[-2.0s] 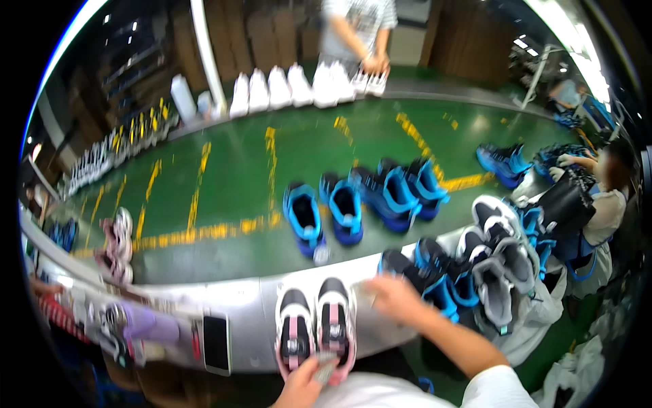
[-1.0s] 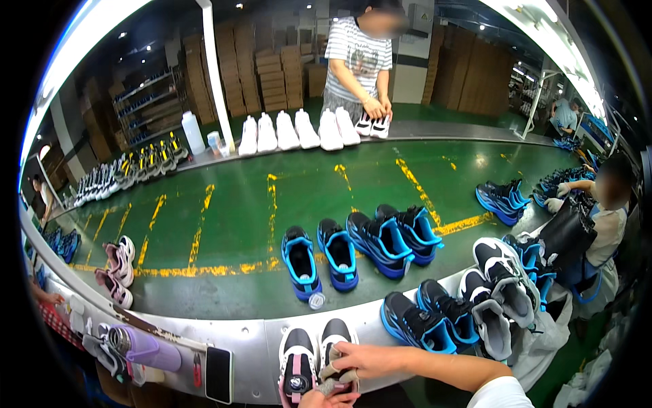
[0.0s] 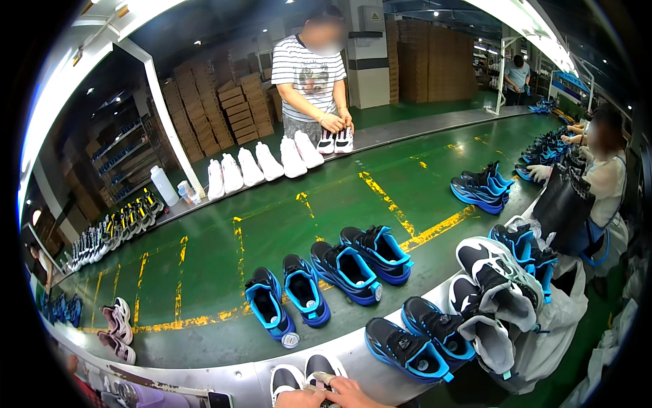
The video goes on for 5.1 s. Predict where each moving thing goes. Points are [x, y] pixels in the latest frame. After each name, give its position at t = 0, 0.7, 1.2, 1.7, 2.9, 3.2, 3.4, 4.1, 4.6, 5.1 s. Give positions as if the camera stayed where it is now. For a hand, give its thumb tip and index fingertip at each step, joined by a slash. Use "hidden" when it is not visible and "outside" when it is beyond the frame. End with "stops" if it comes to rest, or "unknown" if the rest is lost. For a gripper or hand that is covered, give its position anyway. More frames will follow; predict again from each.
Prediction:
pair of pink, white and black sneakers: [309, 390] [312, 378] [317, 382] [324, 383] [333, 401] [330, 402] [333, 402] [337, 400] [340, 398] [194, 344]
left hand: outside/[326, 401] outside outside outside outside/[318, 403] outside outside outside/[323, 402] outside [238, 379]/[225, 376]
right hand: outside/[310, 388] outside/[322, 399] outside/[328, 400] [345, 407]/[335, 397] [297, 379]/[288, 368] [296, 381]/[287, 370] [299, 381]/[289, 370] [303, 380]/[293, 368] [302, 378]/[294, 366] [325, 342]/[321, 332]

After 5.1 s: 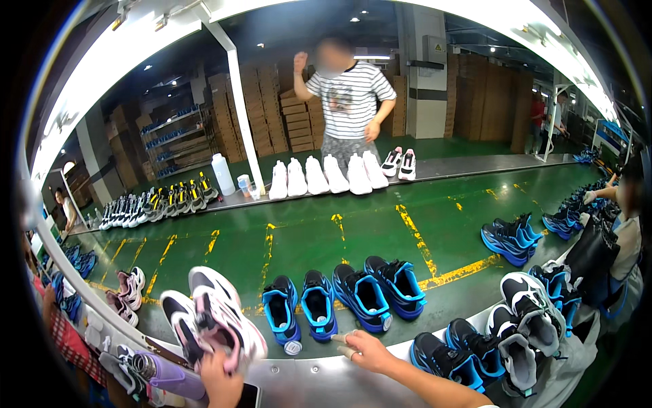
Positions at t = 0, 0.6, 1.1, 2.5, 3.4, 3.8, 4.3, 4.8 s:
pair of pink, white and black sneakers: [212, 321] [234, 307] [234, 307] [234, 307] [234, 307] [234, 307] [234, 307] hidden
black and blue sneaker with round tag: [281, 310] [282, 309] [321, 393] [341, 401] [348, 406] stops
black and blue sneaker: [318, 305] [319, 304] [359, 382] [377, 384] [380, 387] stops
left hand: [243, 367]/[230, 361] [294, 339]/[287, 329] outside outside/[359, 406] outside/[359, 407] outside/[351, 402] outside/[354, 400] outside/[349, 403]
right hand: [341, 351]/[339, 341] [326, 336]/[323, 321] outside [381, 401]/[365, 389] [381, 395]/[369, 384] [383, 398]/[372, 389] [387, 397]/[373, 387] [375, 398]/[372, 387]

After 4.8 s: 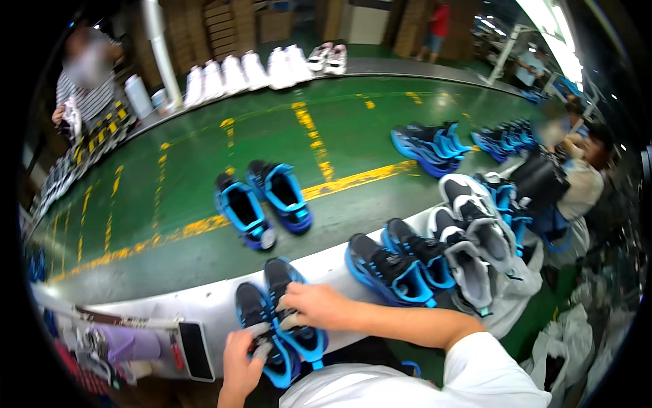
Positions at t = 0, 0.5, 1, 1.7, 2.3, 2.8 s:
black and blue sneaker with round tag: [264, 333] [273, 325] [270, 329] [265, 327] [307, 341] [301, 347]
pair of grey, white and black sneakers: [471, 240] [471, 240] [470, 229] [350, 153] [371, 184] [371, 184]
left hand: [267, 349]/[263, 331] [320, 354]/[321, 347] [337, 343]/[338, 335] [289, 344]/[291, 338] [315, 345]/[315, 326] [373, 380]/[396, 366]
right hand: [288, 324]/[283, 309] [362, 296]/[359, 268] [480, 242]/[481, 230] [367, 143]/[370, 132] [495, 278]/[485, 261] [384, 398]/[367, 387]

